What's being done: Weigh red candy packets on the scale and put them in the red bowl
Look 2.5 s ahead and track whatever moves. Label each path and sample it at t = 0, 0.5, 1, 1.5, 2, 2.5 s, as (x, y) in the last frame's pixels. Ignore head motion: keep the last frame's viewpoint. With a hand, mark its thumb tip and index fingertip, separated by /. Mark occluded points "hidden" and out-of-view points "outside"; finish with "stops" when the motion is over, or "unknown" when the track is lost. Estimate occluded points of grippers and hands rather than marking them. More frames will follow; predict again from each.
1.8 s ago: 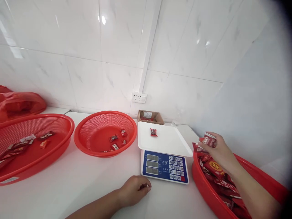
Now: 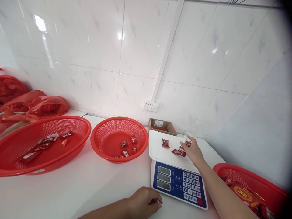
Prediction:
bunch of small red-and-white candy packets: (183, 147) (173, 149) (173, 149) (169, 147) stops
right hand: (181, 141)/(187, 138) (181, 142)/(184, 139) (180, 146)/(178, 142) (177, 154)/(171, 144) (171, 151)/(168, 146) (163, 148)/(162, 143)

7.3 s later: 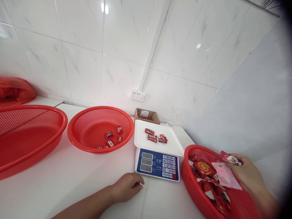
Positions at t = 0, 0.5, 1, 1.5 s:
dark red candy packets with white logos: hidden hidden (166, 140) (158, 143)

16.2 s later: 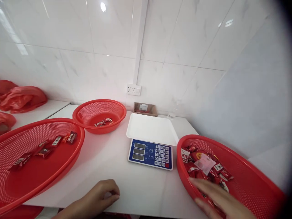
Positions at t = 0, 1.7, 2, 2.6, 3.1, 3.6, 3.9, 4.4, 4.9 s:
left hand: (120, 195)/(119, 199) (142, 179)/(144, 177) (141, 177)/(144, 178) stops

